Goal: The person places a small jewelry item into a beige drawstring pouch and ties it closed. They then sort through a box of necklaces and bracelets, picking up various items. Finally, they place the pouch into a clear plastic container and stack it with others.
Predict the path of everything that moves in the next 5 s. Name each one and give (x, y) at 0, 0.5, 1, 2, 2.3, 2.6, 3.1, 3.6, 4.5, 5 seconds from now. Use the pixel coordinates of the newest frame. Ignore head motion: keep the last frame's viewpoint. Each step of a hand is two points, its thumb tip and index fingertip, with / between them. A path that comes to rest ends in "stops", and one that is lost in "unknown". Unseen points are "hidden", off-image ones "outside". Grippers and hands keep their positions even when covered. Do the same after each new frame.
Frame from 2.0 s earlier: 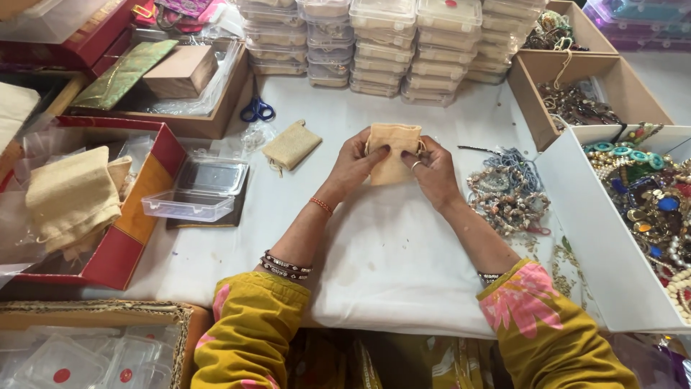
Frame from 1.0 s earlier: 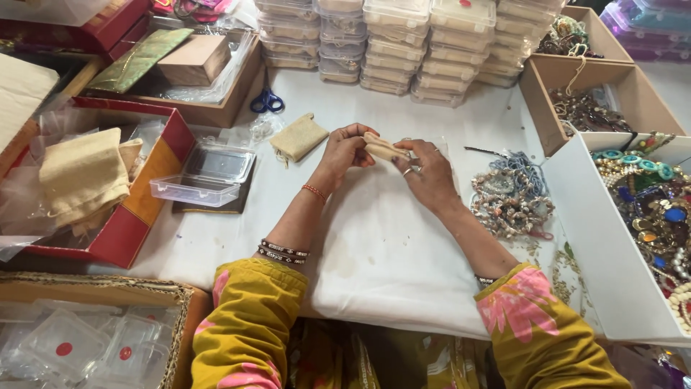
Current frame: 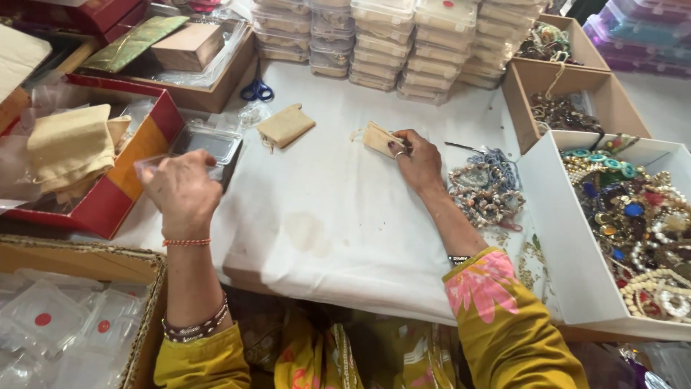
beige drawstring pouch: (382, 140) (389, 140) (390, 144) (422, 114) (377, 158) (382, 154) (380, 150) (376, 150) (384, 125) (381, 141)
clear plastic hinged container: (189, 162) (356, 95) (373, 129) (374, 136) (384, 147) (386, 143) (384, 141) (378, 141) (384, 123) (382, 139)
left hand: (209, 179)/(213, 160) (364, 128)/(369, 122) (376, 133)/(382, 109) (363, 130)/(360, 125) (371, 126)/(376, 127) (375, 142)/(378, 124) (367, 137)/(371, 125) (366, 144)/(368, 124) (361, 115)/(365, 96) (366, 111)/(376, 112)
right hand: (391, 144)/(394, 136) (396, 142)/(401, 134) (402, 142)/(406, 137) (435, 125)/(437, 120) (392, 150)/(389, 143) (398, 141)/(399, 134) (393, 141)/(411, 120) (397, 148)/(407, 116) (405, 130)/(404, 118) (408, 128)/(405, 149)

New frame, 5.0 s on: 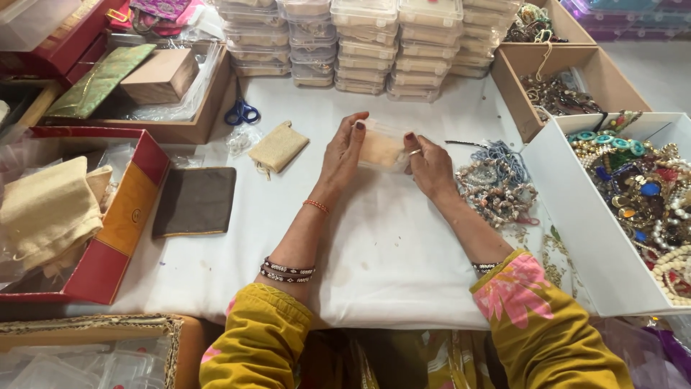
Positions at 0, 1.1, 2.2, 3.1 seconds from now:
beige drawstring pouch: (380, 150) (379, 156) (375, 132) (399, 8)
clear plastic hinged container: (381, 148) (381, 151) (374, 133) (401, 8)
left hand: (362, 123)/(370, 120) (366, 141)/(368, 129) (355, 136)/(346, 118) (376, 156)/(369, 136)
right hand: (407, 134)/(404, 154) (397, 144)/(408, 132) (393, 154)/(405, 121) (424, 16)/(435, 13)

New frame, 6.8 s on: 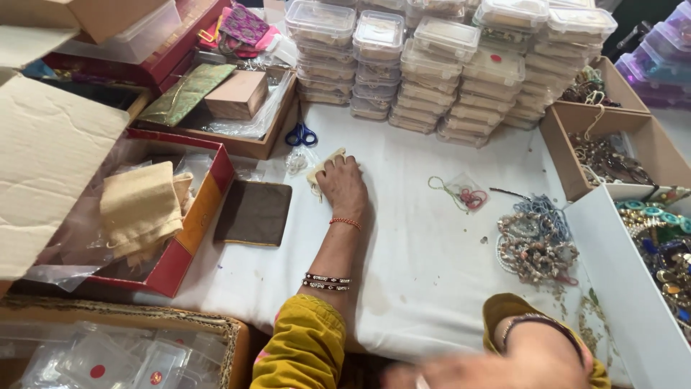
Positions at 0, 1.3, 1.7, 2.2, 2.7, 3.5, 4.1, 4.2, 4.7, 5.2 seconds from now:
beige drawstring pouch: (326, 173) (431, 188) (432, 185) (432, 183) (434, 181) (432, 187) (433, 190) (432, 190) (443, 189) (451, 185)
clear plastic container with red sticker: hidden hidden hidden hidden hidden hidden (159, 321) (216, 303) (425, 180) (409, 170)
left hand: (357, 169)/(350, 163) (419, 173)/(421, 168) (411, 169)/(407, 159) (358, 272)/(358, 241) (111, 365)/(82, 344) (155, 358)/(136, 321) (161, 335)/(149, 283) (218, 307)/(220, 254) (413, 165)/(411, 134) (398, 155)/(390, 137)
right hand: outside/(351, 377) (436, 187)/(436, 179) (437, 177)/(434, 175) (437, 177)/(437, 172) (439, 177)/(439, 171) (438, 183)/(437, 177) (438, 187)/(437, 181) (438, 186)/(437, 180) (444, 186)/(443, 179) (458, 183)/(462, 157)

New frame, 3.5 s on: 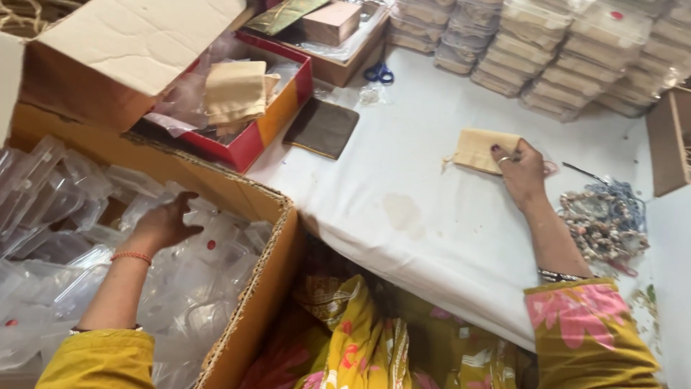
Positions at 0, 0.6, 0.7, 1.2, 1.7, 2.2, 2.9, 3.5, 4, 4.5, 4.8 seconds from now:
beige drawstring pouch: (486, 151) (485, 154) (484, 153) (497, 156) (505, 152) (523, 133) (541, 149) (565, 129) (492, 150) (488, 154) (485, 148)
clear plastic container with red sticker: hidden (209, 175) (254, 169) (479, 134) (467, 128) (478, 129) (507, 137) (484, 130) (492, 138) (493, 144) (490, 138)
left hand: (201, 229)/(194, 196) (208, 185)/(208, 144) (255, 172)/(267, 131) (470, 113)/(479, 84) (460, 107)/(458, 90) (475, 115)/(461, 94) (492, 143)/(500, 101) (459, 133)/(470, 98) (480, 148)/(490, 112) (479, 147)/(488, 129) (471, 144)/(479, 134)
right hand: (495, 149)/(496, 144) (492, 151)/(494, 147) (492, 151)/(494, 146) (500, 154)/(502, 147) (516, 152)/(530, 125) (487, 155)/(516, 126) (568, 133)/(545, 144) (558, 143)/(569, 125) (505, 150)/(512, 133) (503, 156)/(508, 146) (505, 152)/(509, 147)

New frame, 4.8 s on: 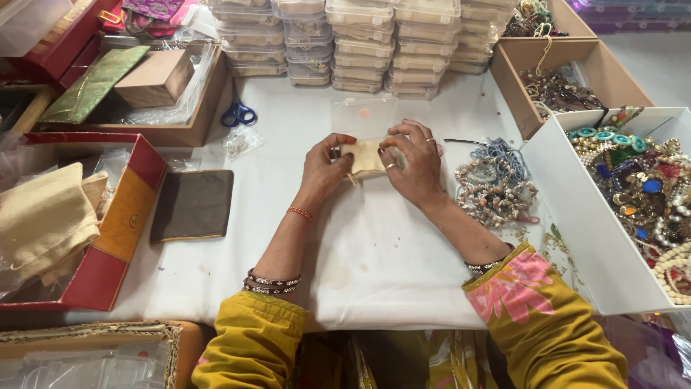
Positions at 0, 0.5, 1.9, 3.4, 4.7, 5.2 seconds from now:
clear plastic container with red sticker: (365, 146) (360, 144) (373, 139) (352, 140) (357, 155) (368, 151)
left hand: (351, 157)/(354, 145) (356, 169)/(350, 136) (360, 157)/(365, 135) (336, 163)/(342, 130) (342, 136)/(341, 129) (355, 142)/(353, 123)
right hand: (382, 155)/(384, 148) (368, 167)/(373, 166) (366, 172)/(368, 163) (383, 156)/(383, 160) (364, 179)/(366, 147) (377, 146)/(384, 127)

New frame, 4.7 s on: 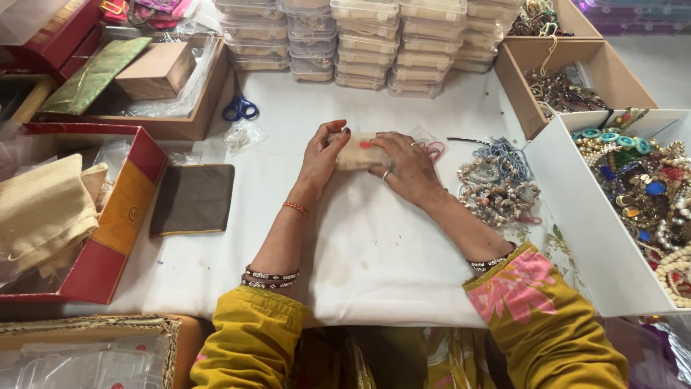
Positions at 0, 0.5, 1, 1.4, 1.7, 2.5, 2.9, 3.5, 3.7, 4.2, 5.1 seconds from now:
beige drawstring pouch: (361, 153) (372, 150) (371, 150) (370, 150) (370, 137) (279, 106) (244, 40) outside outside outside hidden
clear plastic container with red sticker: (362, 151) (373, 147) (372, 148) (371, 148) (371, 137) (277, 104) (243, 39) outside outside outside hidden
left hand: (347, 132)/(346, 125) (360, 138)/(358, 118) (356, 137)/(361, 127) (357, 137)/(357, 128) (341, 126)/(336, 110) (261, 113)/(251, 121) (218, 49)/(209, 55) outside outside (262, 44)/(257, 36) (262, 128)/(260, 117)
right hand: (369, 176)/(372, 143) (383, 143)/(389, 123) (380, 146)/(388, 124) (379, 145)/(389, 124) (381, 149)/(392, 123) (366, 174)/(364, 145) (368, 173)/(368, 153) (367, 172)/(369, 158) (366, 174)/(368, 160) (366, 170)/(368, 157) (372, 167)/(372, 157)

